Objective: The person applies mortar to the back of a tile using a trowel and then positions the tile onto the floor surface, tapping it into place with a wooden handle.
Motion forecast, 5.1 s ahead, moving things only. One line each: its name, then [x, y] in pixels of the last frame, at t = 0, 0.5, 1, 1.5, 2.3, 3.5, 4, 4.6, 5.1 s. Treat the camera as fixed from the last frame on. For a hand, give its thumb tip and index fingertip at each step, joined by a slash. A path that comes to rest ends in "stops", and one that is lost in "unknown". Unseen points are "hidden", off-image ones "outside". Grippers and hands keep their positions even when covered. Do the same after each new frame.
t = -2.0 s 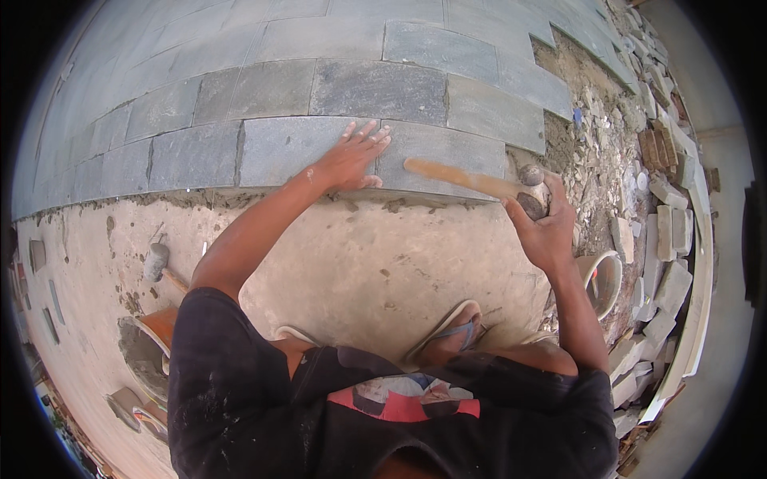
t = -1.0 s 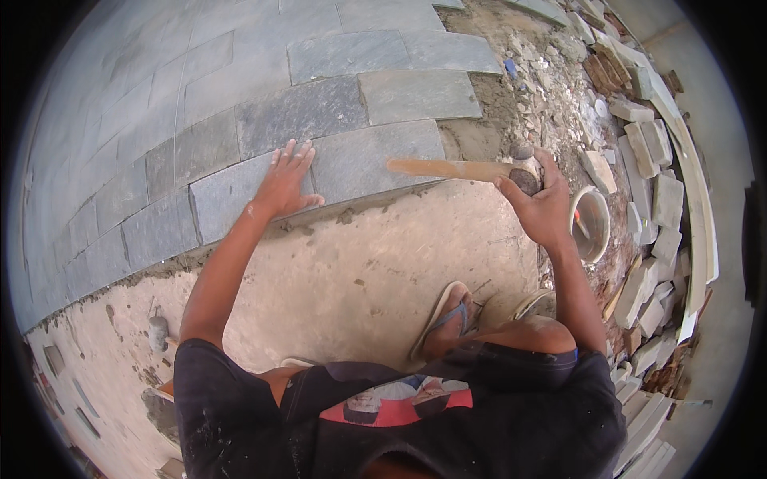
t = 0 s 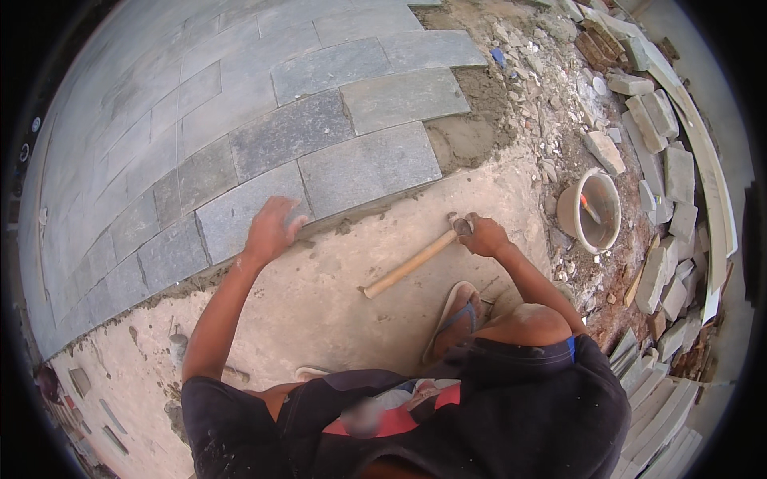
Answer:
left hand: [303, 220]/[295, 204] [376, 337]/[362, 332] [403, 391]/[401, 396] [401, 389]/[402, 395] [395, 387]/[388, 390] [313, 290]/[306, 281] [310, 246]/[305, 233] [300, 250]/[297, 240] [279, 283]/[274, 275]
right hand: [458, 235]/[471, 221] [457, 240]/[463, 226] [446, 238]/[454, 223] [448, 240]/[455, 227] [448, 240]/[453, 230] [466, 231]/[471, 224] [463, 235]/[475, 226] [465, 203]/[468, 200] [480, 175]/[475, 173]

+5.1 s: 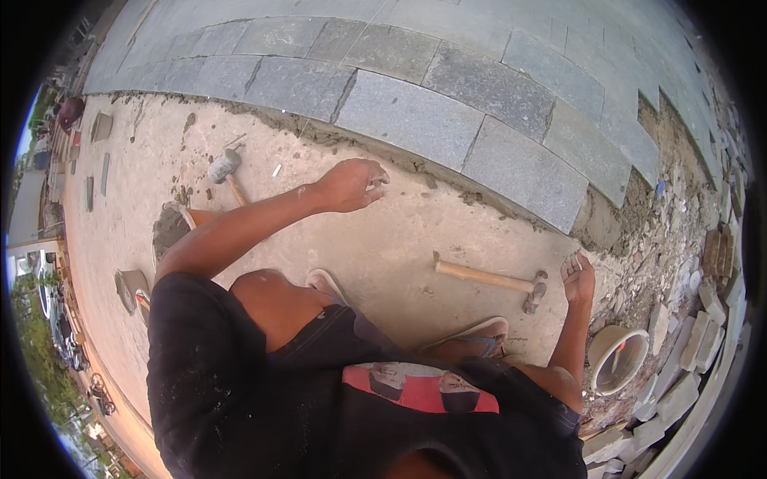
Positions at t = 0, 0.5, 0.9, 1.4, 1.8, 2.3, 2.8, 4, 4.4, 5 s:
left hand: [382, 193]/[382, 182] [300, 214]/[296, 210] [261, 175]/[259, 176] [279, 171]/[281, 171] [276, 171]/[279, 172] [277, 163]/[276, 161] [328, 150]/[326, 143] [298, 153]/[293, 156] [312, 215]/[313, 193] [292, 184]/[292, 177]
right hand: [581, 254]/[577, 249] [558, 272]/[557, 270] [568, 254]/[566, 252] [575, 237]/[573, 236] [579, 244]/[576, 247] [554, 263]/[553, 262] [536, 281]/[547, 276] [521, 320]/[529, 315] [503, 300]/[501, 299] [523, 298]/[528, 299]

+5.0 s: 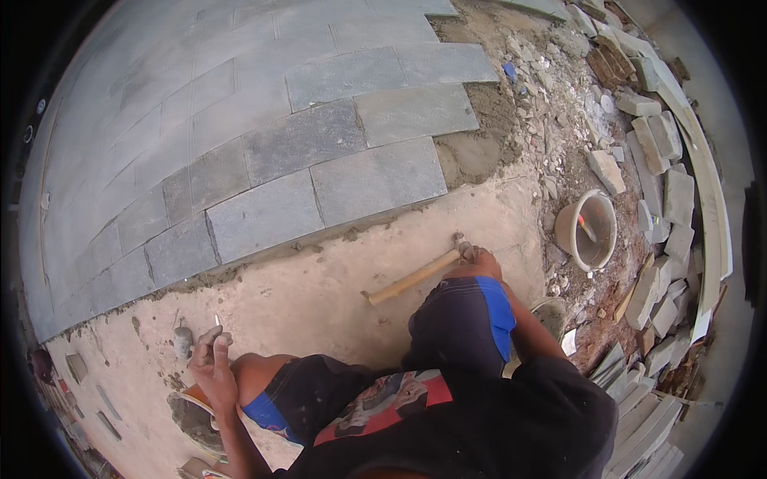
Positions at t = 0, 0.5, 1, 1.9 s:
left hand: [220, 337]/[219, 330] [224, 255]/[223, 245] [401, 217]/[400, 200] [213, 408]/[217, 417]
right hand: [463, 263]/[469, 258] [564, 268]/[566, 270] [561, 321]/[561, 326] [420, 177]/[426, 176]

